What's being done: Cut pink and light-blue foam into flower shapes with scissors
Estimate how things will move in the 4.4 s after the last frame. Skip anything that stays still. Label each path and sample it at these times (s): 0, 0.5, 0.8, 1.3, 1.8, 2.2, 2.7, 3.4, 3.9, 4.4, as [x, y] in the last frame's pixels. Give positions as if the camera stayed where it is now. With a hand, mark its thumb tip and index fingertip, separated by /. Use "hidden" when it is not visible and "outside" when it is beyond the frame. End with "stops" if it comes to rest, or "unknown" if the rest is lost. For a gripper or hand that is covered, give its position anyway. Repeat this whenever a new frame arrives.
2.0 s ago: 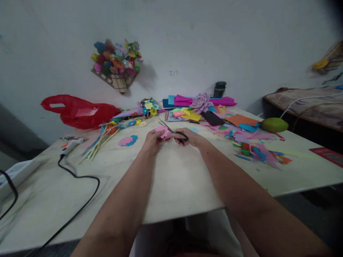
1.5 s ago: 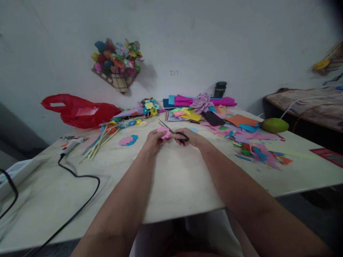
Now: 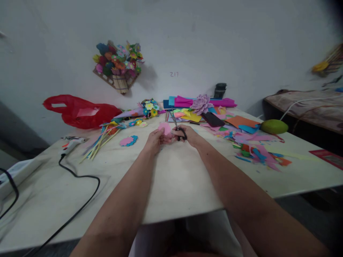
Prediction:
pink foam flower cutout: [165, 128] [171, 131] [174, 134] [172, 135] [172, 135] [171, 136] [167, 133] [168, 132] [162, 128] [160, 127]
left hand: [167, 128]/[168, 133] [173, 131]/[172, 130] [174, 139]/[176, 131] [175, 134]/[171, 136] [175, 135]/[172, 138] [175, 135]/[173, 137] [171, 131]/[168, 133] [174, 133]/[172, 134] [168, 129]/[166, 132] [165, 128]/[163, 129]
right hand: [171, 132]/[174, 130] [174, 126]/[176, 128] [177, 131]/[178, 127] [173, 133]/[174, 127] [174, 131]/[176, 125] [174, 130]/[176, 125] [171, 128]/[175, 125] [171, 130]/[175, 126] [169, 132]/[173, 135] [169, 137]/[174, 140]

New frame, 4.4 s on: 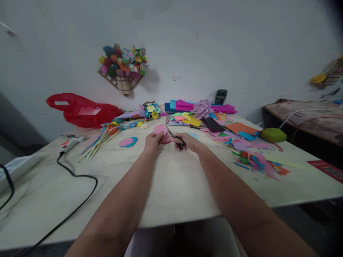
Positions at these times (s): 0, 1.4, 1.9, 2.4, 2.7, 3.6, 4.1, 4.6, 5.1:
left hand: [166, 131]/[164, 132] [166, 133]/[163, 132] [166, 133]/[163, 132] [165, 133]/[161, 133] [165, 132]/[161, 132] [164, 131]/[159, 133] [163, 131]/[156, 133] [165, 132]/[159, 132] [166, 132]/[161, 132]

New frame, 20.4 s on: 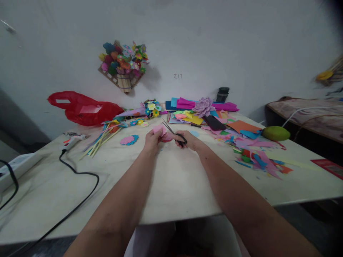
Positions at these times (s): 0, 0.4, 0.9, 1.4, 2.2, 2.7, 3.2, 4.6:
black-handled scissors: [174, 133] [174, 133] [175, 133] [179, 128] [178, 127] [176, 132] stops
pink foam flower cutout: [160, 130] [162, 130] [163, 133] [168, 136] [169, 135] [165, 133] stops
left hand: [164, 128]/[162, 130] [166, 129]/[164, 130] [169, 131]/[166, 133] [174, 136]/[171, 137] [173, 135]/[170, 135] [169, 133]/[167, 130] [168, 133]/[166, 131] [167, 131]/[164, 130]
right hand: [171, 136]/[174, 140] [170, 136]/[174, 141] [171, 135]/[175, 138] [172, 134]/[175, 129] [173, 134]/[175, 129] [171, 137]/[173, 136] [173, 138]/[176, 141] [171, 138]/[176, 141]

